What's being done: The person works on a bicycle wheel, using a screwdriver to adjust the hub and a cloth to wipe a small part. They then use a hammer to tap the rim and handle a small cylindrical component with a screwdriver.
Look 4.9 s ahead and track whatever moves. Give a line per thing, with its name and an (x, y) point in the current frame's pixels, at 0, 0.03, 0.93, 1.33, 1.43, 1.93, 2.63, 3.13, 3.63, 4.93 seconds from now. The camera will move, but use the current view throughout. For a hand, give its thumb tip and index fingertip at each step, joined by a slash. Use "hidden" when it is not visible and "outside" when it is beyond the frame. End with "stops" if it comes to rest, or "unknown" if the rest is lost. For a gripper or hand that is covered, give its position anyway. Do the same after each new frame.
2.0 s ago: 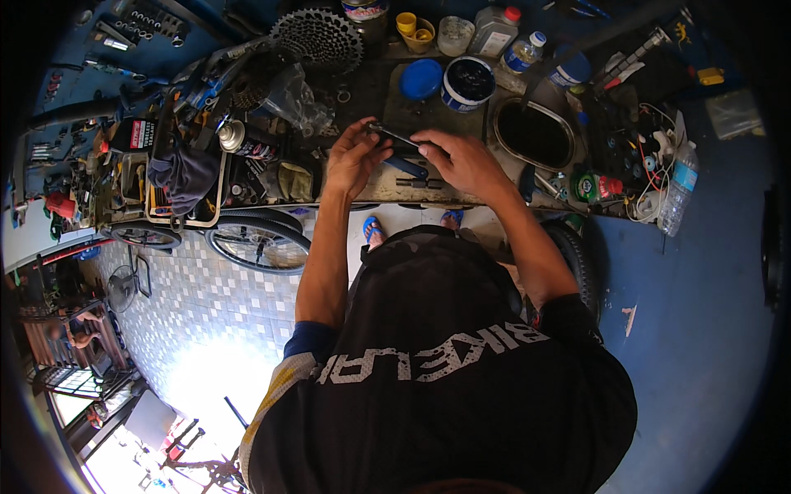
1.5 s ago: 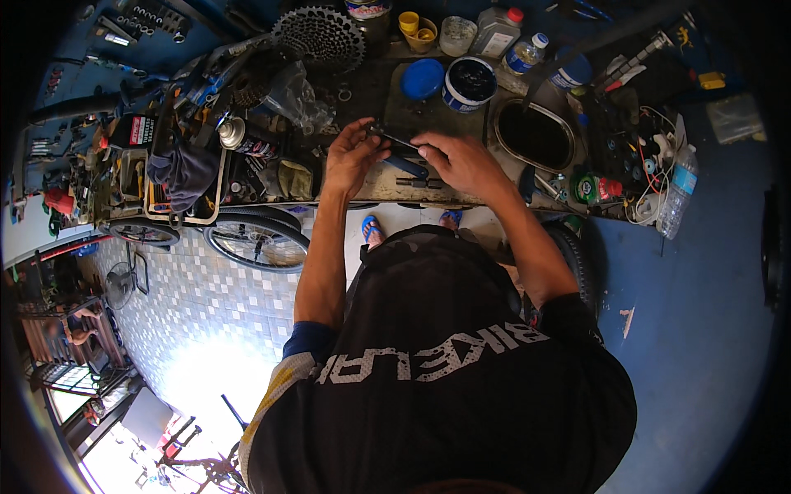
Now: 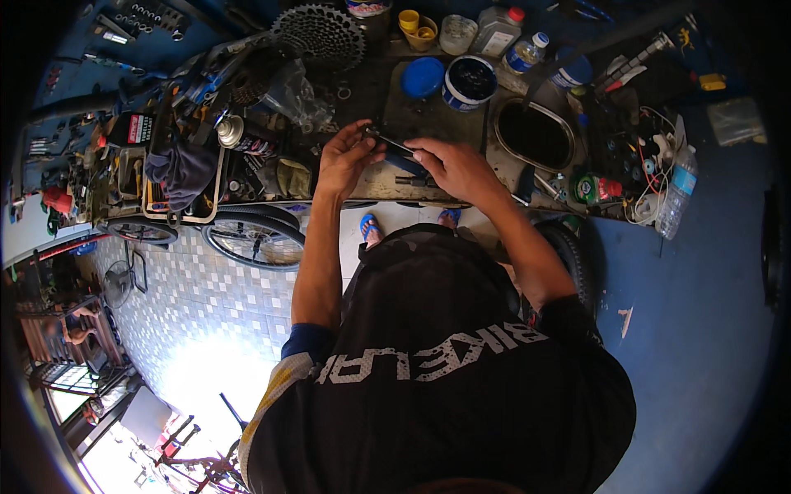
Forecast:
thin metal screwdriver: (403, 147) (403, 148) (407, 139) (415, 134) (411, 135) (409, 138) (407, 136) (418, 130) (409, 128) (405, 128)
left hand: (371, 139)/(370, 121) (371, 139)/(370, 122) (379, 132)/(375, 117) (373, 130)/(367, 113) (375, 129)/(369, 112) (379, 131)/(373, 114) (382, 128)/(374, 118) (368, 124)/(362, 113) (359, 123)/(363, 104) (375, 125)/(379, 110)
right hand: (418, 155)/(410, 142) (418, 156)/(410, 143) (420, 149)/(412, 137) (429, 144)/(421, 131) (426, 143)/(417, 131) (423, 146)/(414, 135) (414, 143)/(408, 132) (421, 136)/(419, 127) (421, 139)/(414, 125) (418, 136)/(408, 124)

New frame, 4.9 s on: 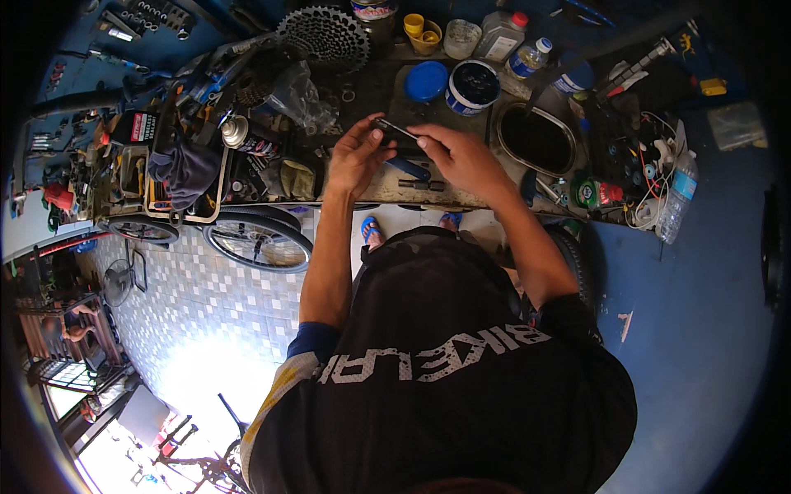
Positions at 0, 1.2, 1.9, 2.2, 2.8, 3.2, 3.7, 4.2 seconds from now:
thin metal screwdriver: (409, 135) (412, 134) (431, 127) (426, 123) (416, 136) (411, 137) (415, 131) (405, 129)
left hand: (379, 131)/(383, 116) (387, 126)/(380, 111) (382, 124)/(386, 107) (369, 125)/(382, 106) (372, 131)/(381, 112) (373, 129)/(380, 114) (367, 130)/(375, 115) (373, 128)/(366, 107)
right hand: (422, 143)/(412, 131) (424, 142)/(417, 129) (436, 134)/(434, 123) (437, 134)/(435, 125) (428, 141)/(429, 135) (421, 143)/(424, 139) (424, 136)/(425, 132) (419, 134)/(421, 130)

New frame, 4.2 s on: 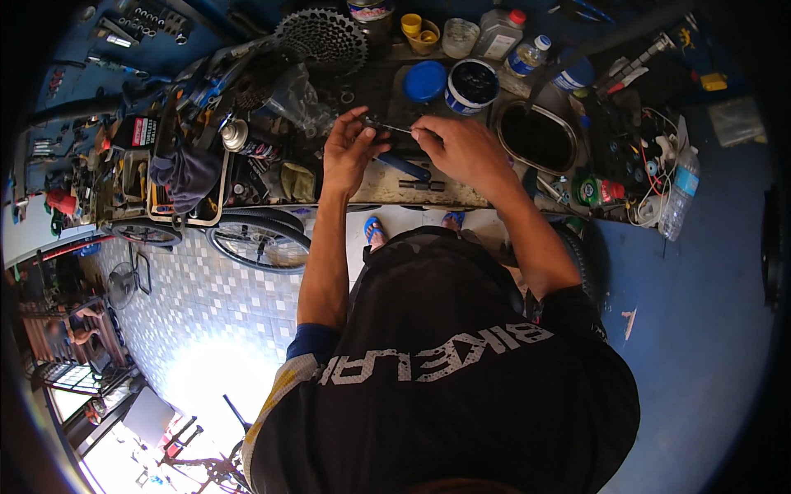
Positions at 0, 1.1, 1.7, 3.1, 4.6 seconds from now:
thin metal screwdriver: (404, 130) (420, 124) (437, 130) (426, 119) (426, 123)
left hand: (372, 130)/(365, 108) (391, 134)/(374, 120) (373, 135)/(355, 118) (394, 137)/(375, 123) (390, 134)/(377, 122)
right hand: (418, 135)/(420, 130) (418, 136)/(419, 136) (440, 135)/(442, 134) (427, 131)/(431, 131) (428, 130)/(433, 131)

